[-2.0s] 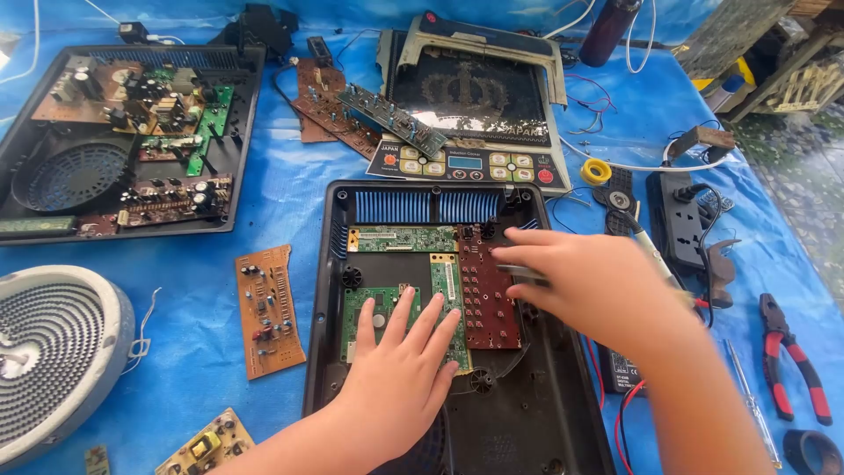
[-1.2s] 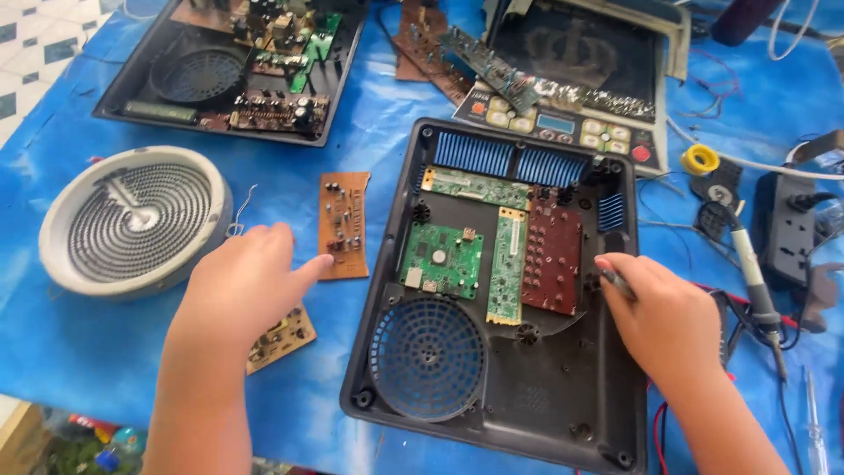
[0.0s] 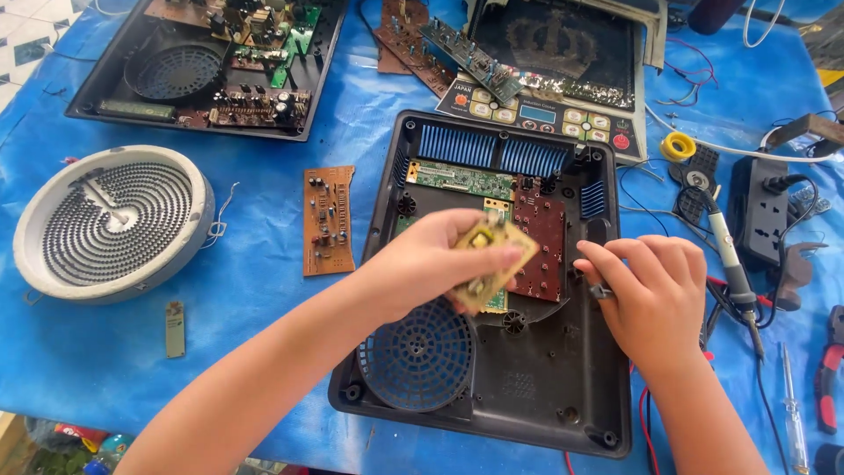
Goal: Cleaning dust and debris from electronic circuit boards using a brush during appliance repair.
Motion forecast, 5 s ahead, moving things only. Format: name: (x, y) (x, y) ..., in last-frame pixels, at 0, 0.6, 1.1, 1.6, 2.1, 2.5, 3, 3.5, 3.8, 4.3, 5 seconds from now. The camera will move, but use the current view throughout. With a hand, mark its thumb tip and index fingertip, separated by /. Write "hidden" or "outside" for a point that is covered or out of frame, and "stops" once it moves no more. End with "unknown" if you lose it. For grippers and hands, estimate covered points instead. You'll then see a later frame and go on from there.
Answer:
small yellow and green circuit board with transformer: (491, 260) (469, 195) (469, 185) (524, 224) (523, 207) (515, 198) (489, 200) (489, 200) (496, 212) (495, 210) (494, 205)
paintbrush with dark handle: (600, 290) (596, 289) (617, 298) (649, 264) (555, 291) (543, 292) (520, 293) (533, 291) (544, 286) (554, 316) (558, 317)
left hand: (513, 251)/(515, 242) (483, 197)/(482, 200) (485, 193)/(462, 197) (522, 174)/(558, 169) (515, 182)/(558, 178) (505, 182)/(540, 183) (482, 166)/(515, 168) (478, 162)/(518, 164) (486, 167)/(525, 170) (481, 164)/(521, 167) (477, 160)/(520, 167)
right hand: (581, 260)/(581, 249) (581, 267)/(578, 257) (596, 267)/(593, 254) (686, 322)/(664, 296) (551, 343)/(534, 308) (536, 351)/(527, 309) (525, 352)/(505, 316) (541, 360)/(510, 326) (544, 349)/(521, 318) (593, 373)/(565, 331) (580, 362)/(549, 334)

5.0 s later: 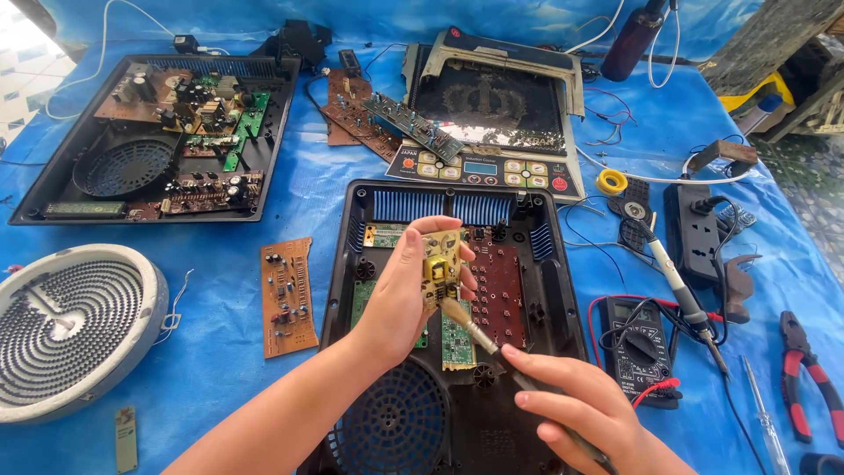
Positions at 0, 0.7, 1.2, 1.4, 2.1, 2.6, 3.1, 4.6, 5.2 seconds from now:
small yellow and green circuit board with transformer: (442, 268) (446, 277) (451, 283) (453, 283) (447, 276) (451, 288) (452, 294) (433, 266) (421, 266)
paintbrush with dark handle: (516, 373) (522, 357) (537, 359) (525, 371) (516, 345) (526, 347) (514, 342) (514, 369) (540, 355)
left hand: (417, 230)/(461, 229) (422, 234)/(464, 244) (434, 242)/(473, 253) (435, 242)/(474, 256) (423, 235)/(464, 249) (429, 243)/(477, 259) (433, 245)/(484, 264) (405, 222)/(439, 202) (393, 217)/(422, 233)
right hand: (543, 420)/(511, 392) (547, 402)/(518, 374) (572, 415)/(537, 378) (560, 440)/(525, 394) (521, 388)/(492, 384) (529, 394)/(506, 387) (517, 384)/(495, 379) (542, 421)/(512, 393) (555, 407)/(532, 379)

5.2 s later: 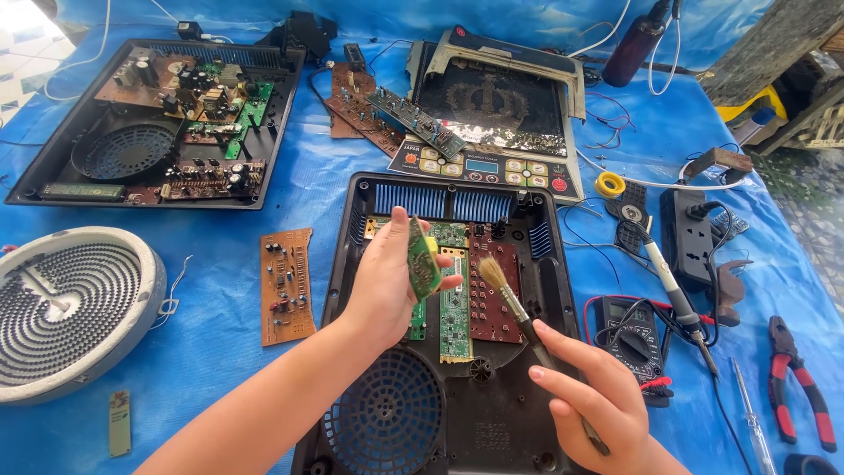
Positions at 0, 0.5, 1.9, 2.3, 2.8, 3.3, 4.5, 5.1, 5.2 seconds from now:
small yellow and green circuit board with transformer: (423, 259) (427, 256) (450, 279) (452, 288) (455, 281) (451, 269) (450, 266) (452, 267) (457, 276)
paintbrush with dark handle: (539, 348) (541, 344) (510, 352) (506, 339) (491, 348) (484, 349) (490, 352) (498, 354) (510, 348)
left hand: (398, 208)/(426, 226) (438, 230)/(428, 211) (442, 239)/(464, 242) (446, 240)/(480, 257) (448, 239)/(474, 244) (436, 232)/(467, 234) (433, 231)/(463, 234) (437, 234)/(469, 235) (449, 242)/(480, 243)
right hand: (553, 399)/(531, 371) (559, 393)/(537, 366) (527, 399)/(496, 381) (516, 392)/(482, 370) (497, 404)/(477, 372) (494, 402)/(468, 368) (515, 395)/(483, 376) (518, 392)/(485, 382) (524, 387)/(489, 373)

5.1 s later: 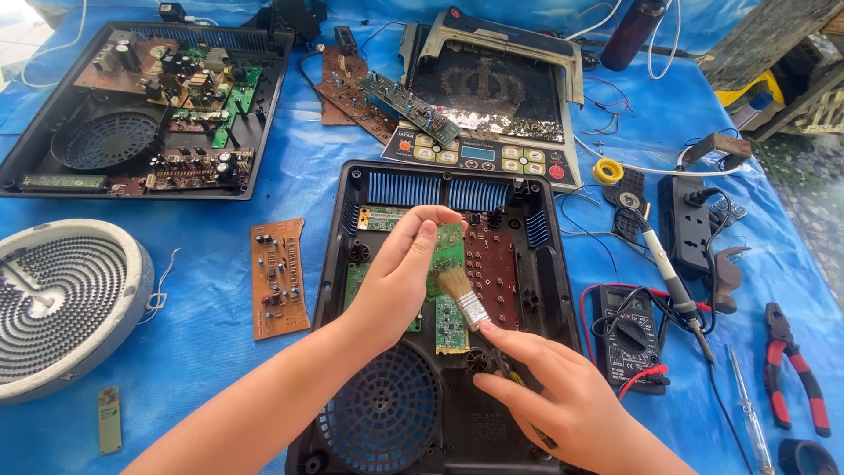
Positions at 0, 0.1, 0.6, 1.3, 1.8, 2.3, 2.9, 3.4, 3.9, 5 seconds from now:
small yellow and green circuit board with transformer: (446, 257) (451, 267) (448, 274) (453, 307) (455, 302) (445, 288) (421, 280) (416, 271) (422, 264) (449, 295)
paintbrush with dark handle: (493, 346) (505, 340) (494, 351) (495, 359) (498, 352) (482, 382) (505, 356) (498, 348) (483, 349) (503, 348)
left hand: (430, 224)/(463, 225) (442, 232)/(474, 232) (440, 233)/(472, 224) (438, 235)/(487, 238) (410, 232)/(487, 225) (405, 218)/(461, 208) (378, 201)/(436, 235) (367, 201)/(441, 225) (412, 212)/(410, 215) (450, 238)/(503, 251)
right hand: (514, 384)/(480, 375) (520, 378)/(484, 365) (497, 402)/(484, 368) (502, 405)/(479, 378) (510, 417)/(482, 376) (500, 431)/(482, 406) (524, 399)/(501, 366) (514, 436)/(484, 370) (496, 401)/(471, 363) (505, 407)/(484, 360)

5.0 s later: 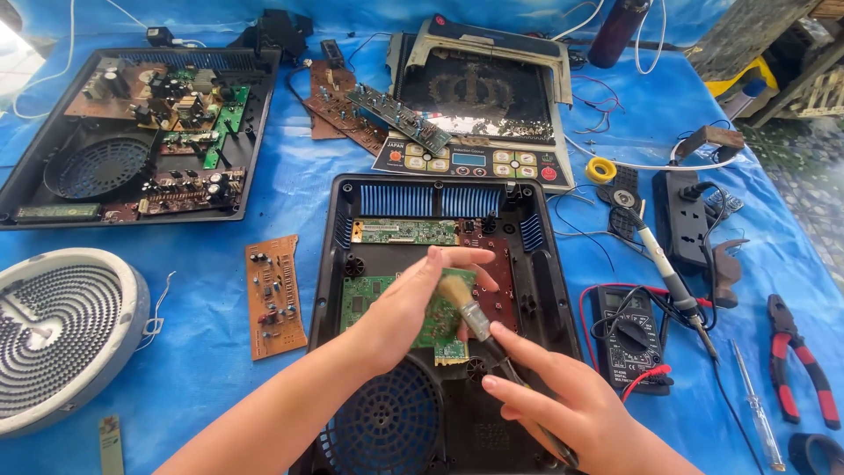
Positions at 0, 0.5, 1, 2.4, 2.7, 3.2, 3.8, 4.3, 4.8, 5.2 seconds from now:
small yellow and green circuit board with transformer: (443, 309) (445, 306) (441, 304) (460, 308) stops
paintbrush with dark handle: (501, 359) (490, 373) (491, 383) (537, 357) (547, 339) (547, 344) (541, 345) (532, 357) (545, 339) (549, 342)
left hand: (441, 252)/(496, 260) (440, 251)/(494, 256) (436, 247)/(487, 255) (460, 265)/(497, 252) (459, 266)/(499, 254) (457, 263)/(497, 257) (455, 261)/(502, 252) (447, 254)/(497, 249) stops
right hand: (506, 419)/(482, 372) (496, 428)/(476, 396) (501, 433)/(475, 399) (573, 396)/(536, 365) (575, 380)/(541, 352) (573, 384)/(543, 355) (570, 391)/(536, 359) (563, 418)/(528, 375) (568, 379)/(541, 346) (577, 386)/(544, 348)

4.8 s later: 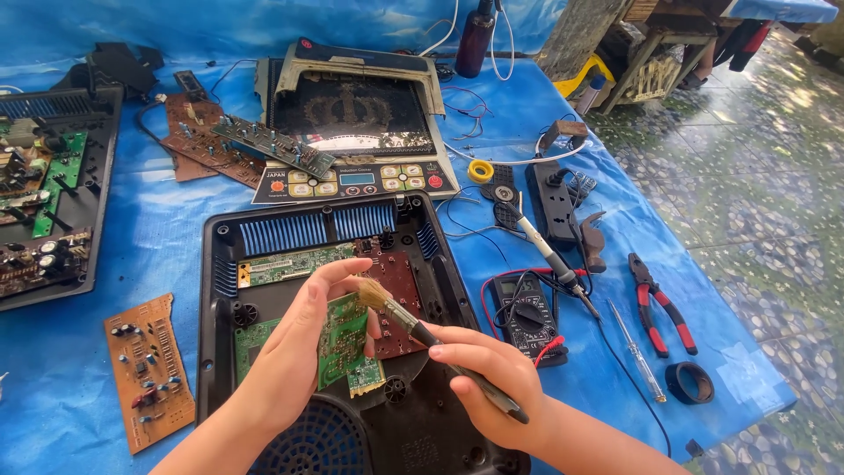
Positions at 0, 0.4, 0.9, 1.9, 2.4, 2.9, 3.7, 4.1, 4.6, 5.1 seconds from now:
small yellow and green circuit board with transformer: (342, 338) (341, 339) (339, 338) (339, 340) (332, 345) (334, 335) (330, 333) (325, 328) stops
paintbrush with dark handle: (435, 344) (439, 346) (423, 371) (432, 364) (441, 341) (415, 351) (424, 345) (433, 329) (418, 354) (429, 355)
left hand: (318, 281)/(377, 267) (320, 283)/(377, 268) (318, 279)/(374, 266) (319, 283)/(376, 271) (307, 284)/(371, 270) (298, 278)/(370, 269) (301, 276)/(359, 279) (294, 272)/(349, 267) (289, 276)/(351, 268) (279, 277)/(338, 257)
right hand: (460, 378)/(433, 352) (468, 383)/(437, 352) (452, 411)/(422, 382) (461, 400)/(433, 376) (477, 345)/(446, 336) (445, 349)/(423, 348) (450, 345)/(428, 342) (465, 330)/(437, 325) (443, 352)/(419, 351) (462, 344)/(436, 350)

